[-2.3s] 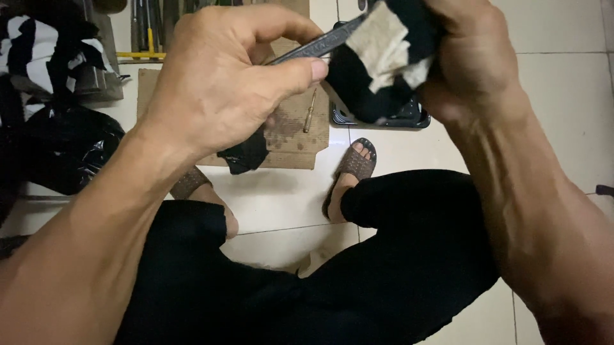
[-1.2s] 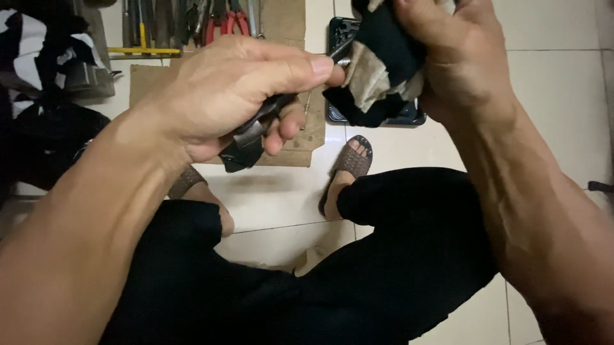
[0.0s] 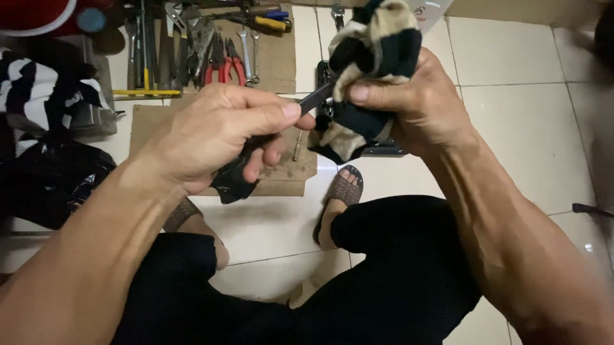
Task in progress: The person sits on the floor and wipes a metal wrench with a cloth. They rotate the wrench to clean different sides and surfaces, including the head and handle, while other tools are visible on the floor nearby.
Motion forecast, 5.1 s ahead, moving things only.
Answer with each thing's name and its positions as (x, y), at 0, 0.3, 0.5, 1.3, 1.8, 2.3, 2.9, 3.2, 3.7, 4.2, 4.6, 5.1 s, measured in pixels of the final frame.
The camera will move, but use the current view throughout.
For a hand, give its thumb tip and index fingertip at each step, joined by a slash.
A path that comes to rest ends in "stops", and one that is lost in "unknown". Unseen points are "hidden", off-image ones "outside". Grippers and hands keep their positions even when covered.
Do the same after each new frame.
double-ended swivel socket wrench: (307, 103) (304, 104) (305, 96) (284, 112) (299, 112) (302, 97) (305, 93) (312, 83) (307, 77) (286, 101) (337, 93) (276, 39)
black and cream striped cloth: (372, 77) (379, 77) (373, 69) (338, 66) (377, 49) (381, 31) (364, 49) (406, 45) (366, 32) (348, 81) (386, 50) (306, 93)
left hand: (298, 112)/(315, 131) (299, 105)/(318, 125) (296, 103)/(312, 117) (271, 34)/(296, 93) (275, 31)/(325, 93) (338, 93)/(325, 87) (304, 87)/(313, 90) (305, 90)/(318, 89) (302, 89)/(313, 81) (293, 112)/(309, 105) (332, 106)/(341, 107) (289, 63)/(282, 56)
right hand: (351, 97)/(342, 62) (384, 54)/(374, 55) (368, 49)/(356, 57) (285, 94)/(326, 49) (373, 17)/(361, 28) (355, 26)/(361, 24) (342, 65)/(351, 28) outside/(412, 13) outside (347, 97)/(337, 63) outside (317, 100)/(318, 67)

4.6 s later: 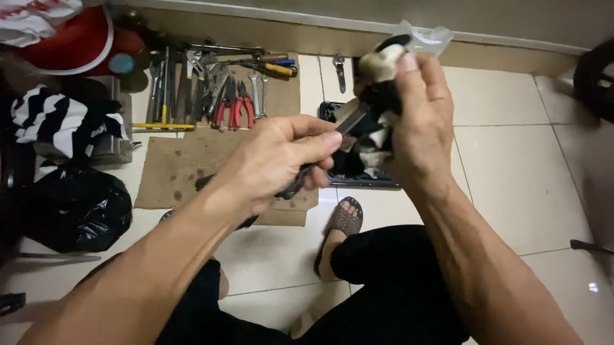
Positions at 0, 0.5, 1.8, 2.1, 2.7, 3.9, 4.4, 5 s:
double-ended swivel socket wrench: (338, 132) (289, 90) (317, 139) (334, 129) (328, 126) (319, 127) (318, 125) (311, 123)
black and cream striped cloth: (377, 101) (312, 132) (354, 98) (386, 93) (363, 81) (369, 81) (382, 112) (396, 93)
left hand: (334, 143)/(341, 144) (298, 108)/(293, 103) (318, 135)/(327, 149) (332, 136)/(340, 158) (327, 131)/(340, 149) (325, 137)/(323, 118) (320, 133)/(323, 115) (316, 133)/(316, 106)
right hand: (403, 59)/(390, 63) (322, 138)/(322, 111) (361, 110)/(359, 72) (384, 78)/(395, 80) (375, 81)/(373, 63) (369, 90)/(360, 71) (416, 59)/(390, 58) (448, 55)/(385, 50)

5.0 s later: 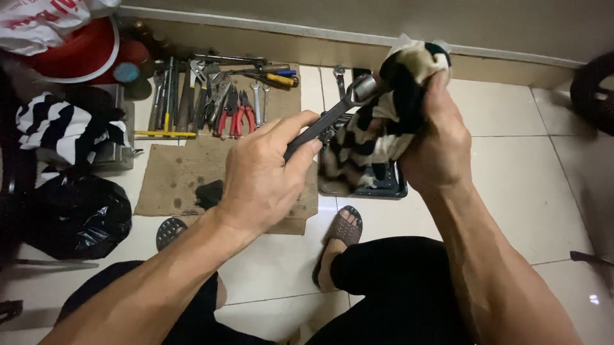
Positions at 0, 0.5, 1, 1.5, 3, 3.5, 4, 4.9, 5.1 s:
double-ended swivel socket wrench: (311, 133) (331, 144) (338, 147) (317, 140) (331, 142) (338, 148) (340, 151) (308, 119) (316, 123)
black and cream striped cloth: (393, 105) (379, 102) (384, 112) (397, 104) (383, 111) (384, 112) (391, 119) (377, 128) (371, 129)
left hand: (315, 143)/(316, 116) (333, 154)/(334, 127) (336, 158)/(337, 137) (324, 146)/(324, 123) (319, 147)/(335, 145) (328, 153)/(343, 154) (330, 156)/(338, 173) (316, 140)/(320, 133) (322, 144)/(327, 139)
right hand: (442, 71)/(383, 64) (369, 100)/(377, 87) (375, 89)/(379, 84) (421, 78)/(397, 72) (384, 101)/(376, 87) (376, 99)/(378, 90) (397, 81)/(389, 81) (419, 94)/(369, 92) (393, 130)/(370, 100)

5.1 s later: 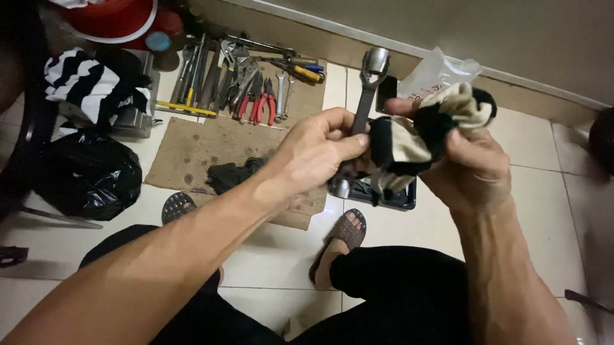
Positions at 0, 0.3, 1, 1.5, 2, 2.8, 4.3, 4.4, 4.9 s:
double-ended swivel socket wrench: (361, 120) (334, 97) (321, 105) (334, 138) (327, 120) (307, 104) (278, 95) (266, 82) (286, 118)
black and cream striped cloth: (422, 134) (399, 137) (357, 155) (359, 180) (358, 169) (363, 152) (345, 136) (356, 143) (347, 139)
left hand: (363, 142)/(368, 138) (344, 113)/(344, 111) (352, 117)/(345, 122) (369, 170)/(359, 164) (350, 132)/(344, 134) (348, 145)/(332, 113) (303, 104)/(302, 108) (299, 87)/(299, 94) (313, 131)/(304, 134)
right hand: (446, 137)/(426, 105) (530, 127)/(438, 105) (398, 139)/(397, 132) (400, 146)/(395, 139) (391, 172)/(389, 163) (408, 151)/(407, 133) (413, 169)/(406, 173) (413, 155)/(409, 162) (411, 131)/(403, 145)

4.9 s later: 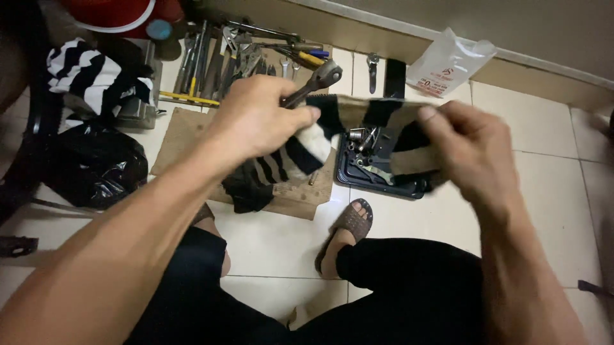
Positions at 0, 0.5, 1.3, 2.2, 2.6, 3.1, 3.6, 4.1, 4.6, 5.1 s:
double-ended swivel socket wrench: (286, 103) (312, 87) (311, 85) (266, 66) (331, 118) (316, 96) (315, 86) (347, 91) (332, 92) (336, 105)
black and cream striped cloth: (350, 125) (331, 120) (348, 138) (363, 129) (369, 156) (415, 122) (334, 115) (357, 142) (371, 119) (347, 149)
left hand: (315, 117)/(305, 121) (344, 83)/(346, 98) (344, 104)/(335, 108) (306, 87)/(294, 56) (368, 152)/(359, 129) (338, 66)/(341, 84) (326, 47)/(340, 66) (348, 56)/(345, 67) (330, 58)/(336, 58) (342, 86)/(346, 82)
right hand: (418, 115)/(409, 131) (348, 160)/(352, 111) (341, 177)/(352, 159) (381, 147)/(373, 125) (376, 127)/(379, 112) (400, 105)/(423, 85) (338, 141)/(331, 125) (362, 106)/(362, 107) (402, 142)/(382, 87) (348, 150)/(337, 90)

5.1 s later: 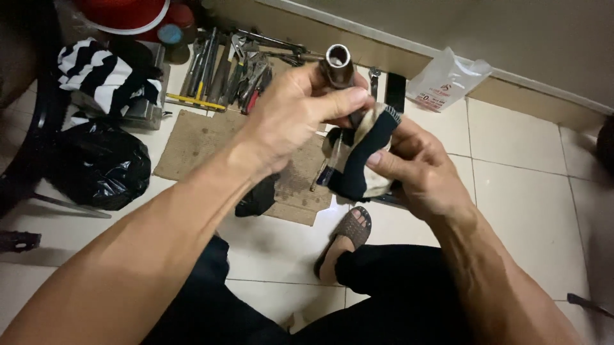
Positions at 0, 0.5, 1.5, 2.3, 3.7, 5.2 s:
double-ended swivel socket wrench: (354, 113) (348, 97) (346, 129) (345, 136) (370, 136) (377, 132)
black and cream striped cloth: (363, 155) (395, 137) (391, 162) (400, 155) (461, 110) (462, 103)
left hand: (362, 96)/(364, 93) (341, 71)/(344, 64) (336, 116)/(338, 102) (343, 138)/(338, 133) (372, 138)/(383, 143) (382, 140)/(381, 120)
right hand: (365, 156)/(354, 100) (405, 142)/(399, 101) (387, 155)/(375, 132) (399, 138)/(389, 128) (495, 94)/(472, 80) (498, 84)/(473, 69)

